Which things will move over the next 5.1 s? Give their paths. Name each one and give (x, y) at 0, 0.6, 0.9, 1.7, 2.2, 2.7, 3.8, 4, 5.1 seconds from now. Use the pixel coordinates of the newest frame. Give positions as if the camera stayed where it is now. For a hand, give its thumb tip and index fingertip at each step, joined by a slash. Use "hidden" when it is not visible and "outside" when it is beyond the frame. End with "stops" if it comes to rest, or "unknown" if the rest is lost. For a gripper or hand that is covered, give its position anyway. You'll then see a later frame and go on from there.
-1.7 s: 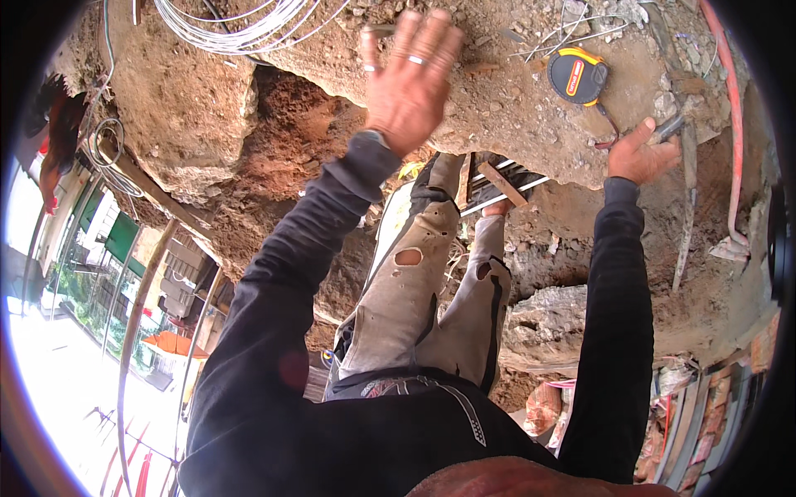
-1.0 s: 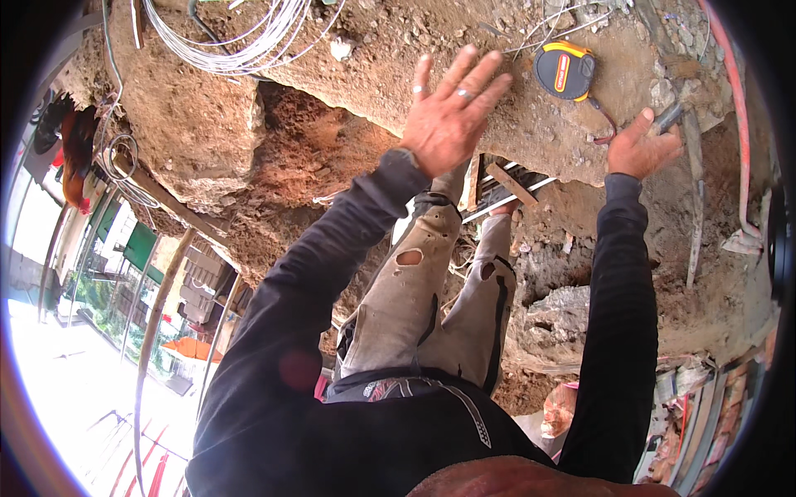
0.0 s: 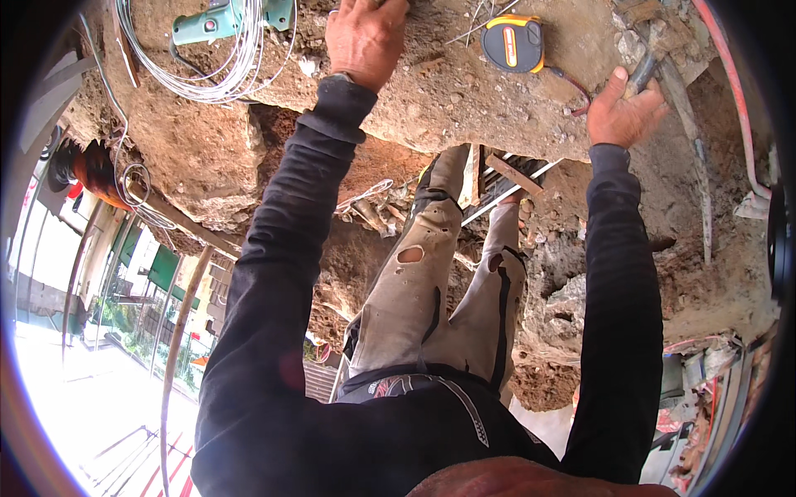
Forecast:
black and yellow tape measure: (514, 43) (514, 43) (514, 43) (514, 43) (514, 43) (518, 25) (414, 43) stops
metal-handled hammer: (643, 72) (644, 66) (642, 64) (670, 168) (543, 256) (544, 256) (587, 216) (595, 212) (603, 190)
small metal nail: hidden (469, 79) (487, 110) hidden hidden hidden hidden hidden hidden
left hand: (394, 15)/(399, 3) (471, 108)/(478, 48) (484, 140)/(494, 112) (456, 199)/(457, 196) (493, 179)/(492, 184) (507, 45)/(516, 45) (565, 43)/(574, 16) (576, 45)/(576, 17) (541, 104)/(561, 61)
right hand: (614, 68)/(645, 74) (613, 64)/(649, 74) (613, 64)/(648, 73) (648, 178)/(656, 159) (535, 260)/(536, 271) (534, 258)/(533, 269) (573, 213)/(567, 220) (580, 210)/(572, 216) (590, 197)/(582, 186)

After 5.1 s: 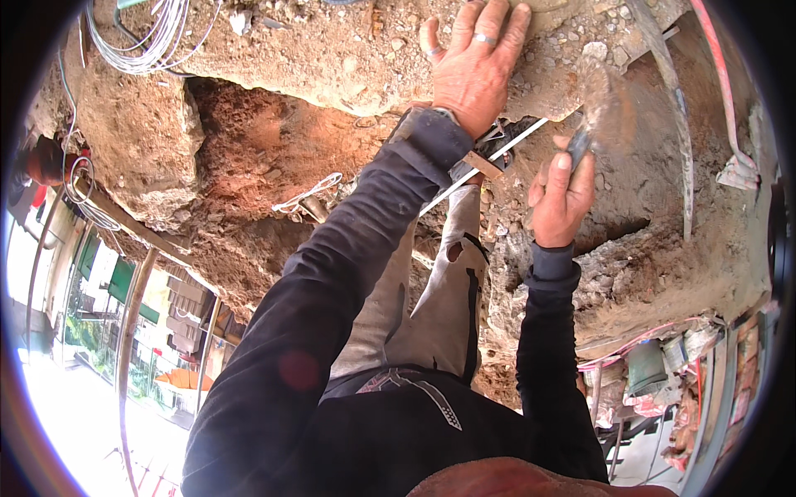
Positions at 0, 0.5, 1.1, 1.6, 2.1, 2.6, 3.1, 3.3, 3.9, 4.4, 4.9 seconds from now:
metal-handled hammer: (580, 144) (603, 97) (612, 97) (602, 84) (597, 72) (541, 226) (510, 257) (501, 262) (456, 293) (409, 322) (364, 261)
small metal nail: hidden (552, 7) (551, 7) (550, 2) (507, 63) (463, 128) (426, 184) hidden hidden hidden hidden
left hand: (500, 49)/outside (526, 52)/outside (527, 54)/outside (530, 47)/outside (530, 35)/outside outside (412, 166)/(416, 167) (331, 212)/(341, 204) (269, 148)/(278, 140) (291, 175)/(291, 166) (336, 178)/(341, 176)
right hand: (565, 152)/(554, 143) (598, 105)/(574, 101) (603, 99)/(585, 100) (595, 96)/(584, 94) (596, 87)/(582, 95) (532, 226)/(525, 232) (505, 258)/(497, 267) (494, 264)/(489, 274) (456, 343)/(450, 334) (405, 318)/(394, 325) (355, 267)/(356, 268)

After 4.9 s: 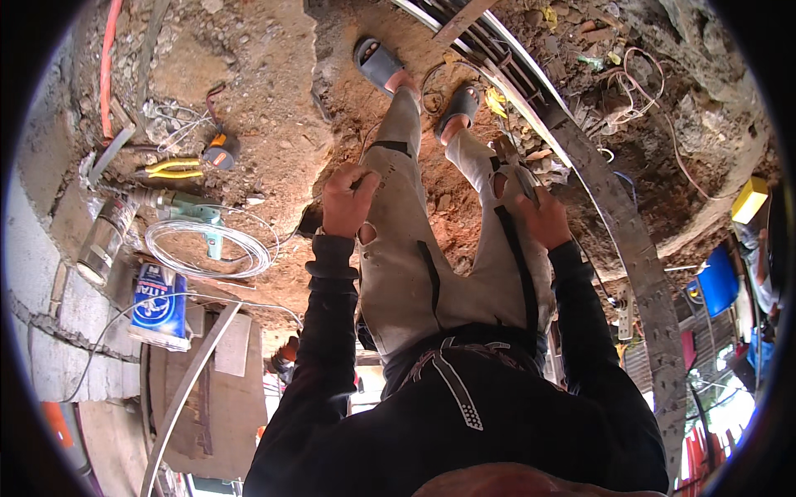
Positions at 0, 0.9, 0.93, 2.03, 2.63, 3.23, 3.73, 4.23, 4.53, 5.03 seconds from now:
black and yellow tape measure: (220, 152) (220, 152) (220, 152) (220, 152) (216, 148) (213, 145) (475, 65) (464, 0) (428, 20) (420, 46)
left hand: (371, 176)/(374, 171) (504, 35)/(509, 26) (505, 37)/(509, 28) outside (282, 116)/(278, 102) (229, 132)/(194, 149) (452, 63)/(432, 5) (462, 21)/outside (436, 26)/(434, 9) (405, 31)/(421, 32)
right hand: (520, 197)/(533, 195) (503, 159)/(505, 163) (504, 163)/(505, 168) (482, 131)/(476, 134) (585, 40)/(580, 26) (447, 17)/(446, 11) (523, 5)/outside outside (449, 11)/(444, 9) (434, 46)/(438, 40)

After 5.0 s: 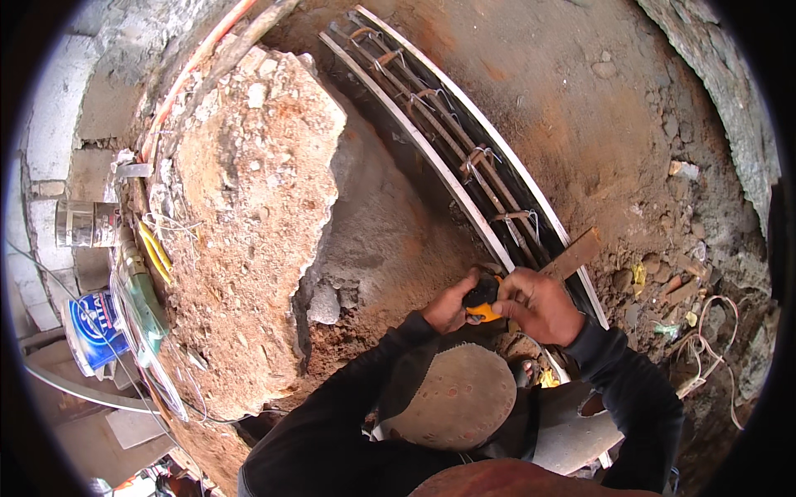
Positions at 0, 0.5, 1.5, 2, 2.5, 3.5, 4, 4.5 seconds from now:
black and yellow tape measure: (484, 301) (490, 300) (431, 320) (437, 318) (457, 308) (474, 310) (466, 309) (466, 304)
left hand: (474, 274)/(493, 280) (503, 311)/(511, 274) (450, 300)/(444, 310) (455, 305)/(452, 310) (475, 288)/(469, 296) (483, 285)/(479, 281) (482, 285)/(478, 290) (482, 279)/(479, 290)
right hand: (501, 307)/(510, 298) (498, 298)/(504, 300) (550, 221)/(555, 223) (555, 224)/(555, 223) (552, 223)/(556, 221) (529, 308)/(544, 289) (507, 314)/(545, 320) (509, 306)/(538, 321)

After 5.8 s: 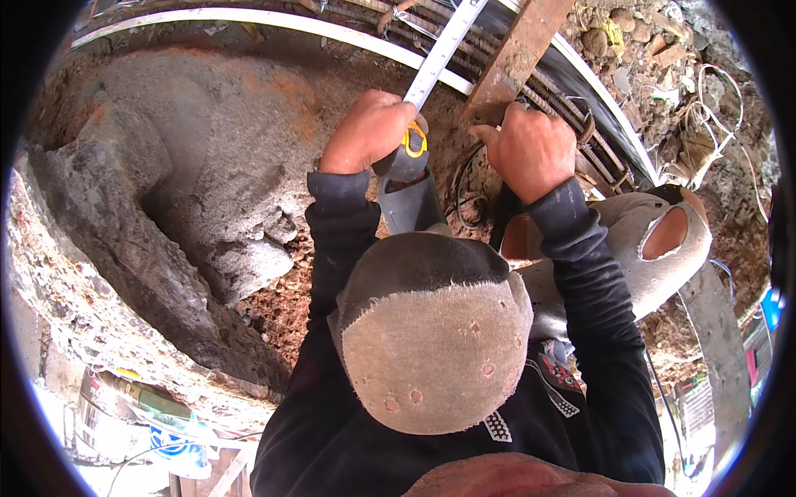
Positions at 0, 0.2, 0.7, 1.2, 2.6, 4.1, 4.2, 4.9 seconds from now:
black and yellow tape measure: (405, 149) (406, 150) (397, 164) (352, 173) (140, 380) stops
left hand: (408, 109)/(410, 124) (408, 109)/(412, 125) (398, 119)/(416, 136) (262, 84)/(379, 66) (185, 481)/outside (470, 116)/(462, 61) (469, 108)/(461, 61) (461, 110)/(458, 73)
right hand: (474, 132)/(515, 132) (472, 132)/(515, 132) (472, 131)/(508, 131) (474, 127)/(503, 124) (480, 117)/(506, 104) (482, 121)/(517, 114) (483, 120)/(517, 114) (564, 85)/(576, 66)

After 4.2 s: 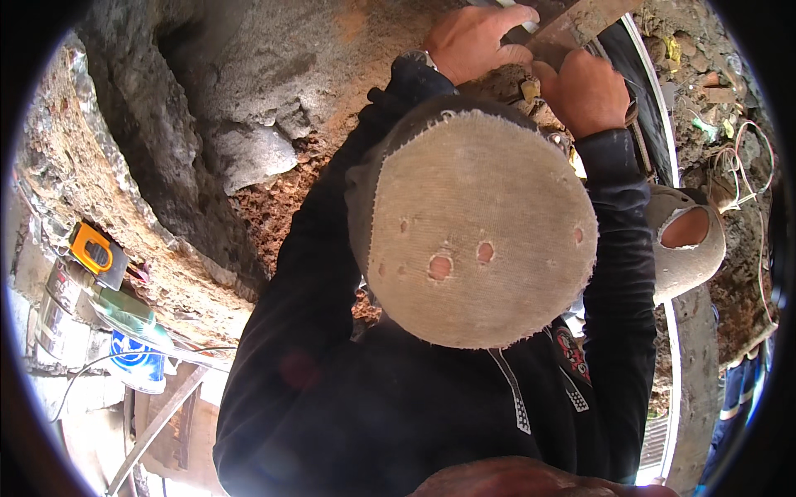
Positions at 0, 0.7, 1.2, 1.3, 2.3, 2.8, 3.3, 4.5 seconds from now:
left hand: (528, 50)/(531, 6) (518, 50)/(526, 15) (512, 58)/(521, 18) (513, 59)/(521, 18) (519, 50)/(525, 18) (512, 20)/(518, 26) (537, 23)/(538, 22) (563, 46)/(565, 39)
right hand: (537, 67)/(570, 74) (629, 57)/(643, 47) (553, 56)/(582, 78) (555, 55)/(562, 57) (554, 45)/(567, 49) (553, 41)/(557, 24) (552, 39)/(551, 24) (558, 40)/(564, 37)

